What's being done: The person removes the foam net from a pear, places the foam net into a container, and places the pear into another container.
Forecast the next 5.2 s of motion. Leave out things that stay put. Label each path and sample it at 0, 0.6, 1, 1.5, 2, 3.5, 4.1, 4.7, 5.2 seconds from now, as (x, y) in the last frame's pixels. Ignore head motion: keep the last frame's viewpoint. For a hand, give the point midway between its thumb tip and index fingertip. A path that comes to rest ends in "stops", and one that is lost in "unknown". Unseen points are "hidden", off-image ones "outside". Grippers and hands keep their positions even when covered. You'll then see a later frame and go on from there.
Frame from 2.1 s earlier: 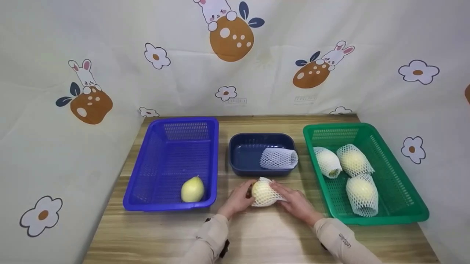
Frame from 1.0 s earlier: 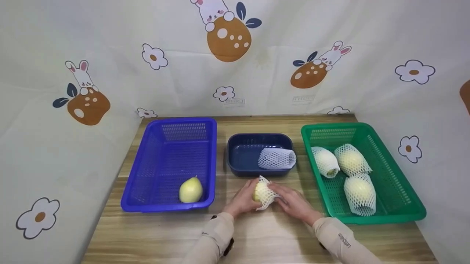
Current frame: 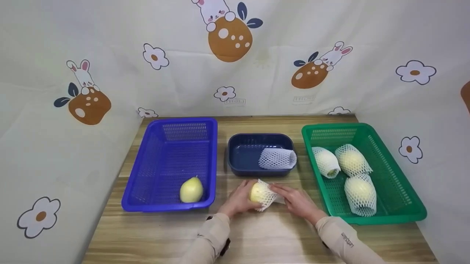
yellow pear: (259, 194) (254, 195) (253, 192) (248, 186) (233, 175) (185, 153) (170, 163) (167, 177) (169, 181)
white foam net: (269, 194) (271, 193) (272, 191) (273, 180) (275, 163) (286, 138) (280, 135) (272, 135) (268, 137)
left hand: (257, 195) (252, 197) (253, 195) (246, 188) (231, 177) (183, 154) (166, 162) (163, 177) unknown
right hand: (274, 194) (277, 192) (278, 190) (282, 179) (286, 165) (294, 140) (287, 137) (279, 137) (276, 139)

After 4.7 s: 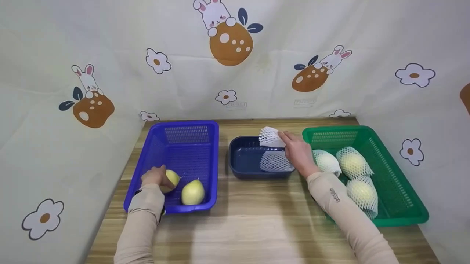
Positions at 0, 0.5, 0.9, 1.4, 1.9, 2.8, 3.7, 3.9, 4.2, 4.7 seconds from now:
yellow pear: (169, 179) (171, 183) (173, 186) (173, 186) (172, 188) (169, 192) (164, 193) stops
white foam net: (272, 138) (269, 140) (267, 153) (278, 159) stops
right hand: (280, 139) (277, 141) (269, 153) (266, 170) (265, 173) (289, 145) (332, 150) (337, 159) (343, 171) (349, 189)

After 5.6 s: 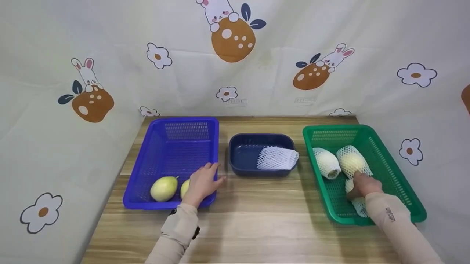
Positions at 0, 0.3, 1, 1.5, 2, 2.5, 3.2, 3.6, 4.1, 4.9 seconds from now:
yellow pear: (358, 190) (355, 185) (328, 154) (280, 178) (265, 187) stops
white foam net: (358, 197) (357, 193) (329, 163) (281, 182) (263, 187) (264, 187) (263, 188) (264, 189) (267, 188) (270, 188)
left hand: (220, 173) (220, 174) (219, 174) (219, 174) (219, 175) (220, 174) (245, 182) (253, 188) stops
right hand: (348, 191) (345, 181) (319, 155) (278, 181) (263, 192) (262, 193) (261, 191) (262, 193) (264, 193) (269, 193)

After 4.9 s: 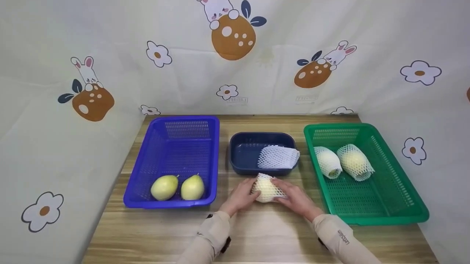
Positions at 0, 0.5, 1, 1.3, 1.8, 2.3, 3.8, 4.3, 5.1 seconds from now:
yellow pear: (266, 188) (266, 190) (266, 191) (265, 191) (266, 190) (265, 190) (262, 191) (258, 194) (247, 186)
left hand: (256, 186) (254, 186) (255, 184) (255, 186) (261, 190) (261, 191) (259, 194) (255, 195) (246, 188)
right hand: (270, 192) (263, 192) (267, 193) (270, 194) (271, 193) (272, 193) (273, 191) (275, 192) (278, 183)

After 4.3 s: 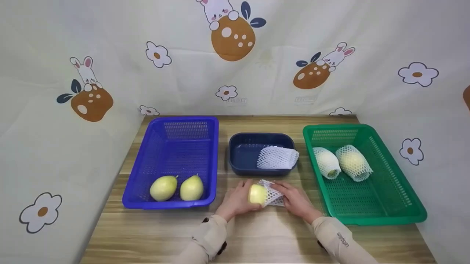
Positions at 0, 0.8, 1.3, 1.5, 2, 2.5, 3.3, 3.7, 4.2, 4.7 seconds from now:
yellow pear: (257, 194) (246, 187) (237, 174) (232, 171) (221, 162) (207, 157) (197, 159) (195, 159) (195, 164) (196, 167)
white foam net: (272, 193) (272, 185) (274, 169) (276, 163) (282, 149) (284, 143) (287, 140) (285, 141) (282, 141) (275, 138)
left hand: (255, 196) (245, 188) (235, 176) (231, 172) (218, 163) (206, 158) (196, 161) (194, 159) (193, 164) (193, 167)
right hand: (274, 192) (277, 184) (281, 168) (283, 162) (288, 150) (292, 144) (295, 140) (292, 138) (289, 137) (283, 135)

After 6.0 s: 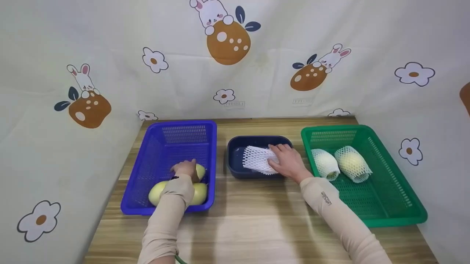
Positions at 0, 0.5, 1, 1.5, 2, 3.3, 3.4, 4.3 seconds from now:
yellow pear: (196, 172) (198, 172) (194, 175) (187, 176) stops
white foam net: (261, 159) (263, 151) (271, 143) (275, 142) stops
pear in white foam net: (325, 164) (325, 164) (325, 164) (325, 164) (325, 164) (319, 162) (319, 162) (322, 154)
left hand: (194, 172) (196, 172) (194, 168) (204, 159) (216, 162) (221, 172) stops
right hand: (266, 154) (270, 147) (280, 141) (310, 134) (328, 142) (318, 163) (319, 163) (322, 154)

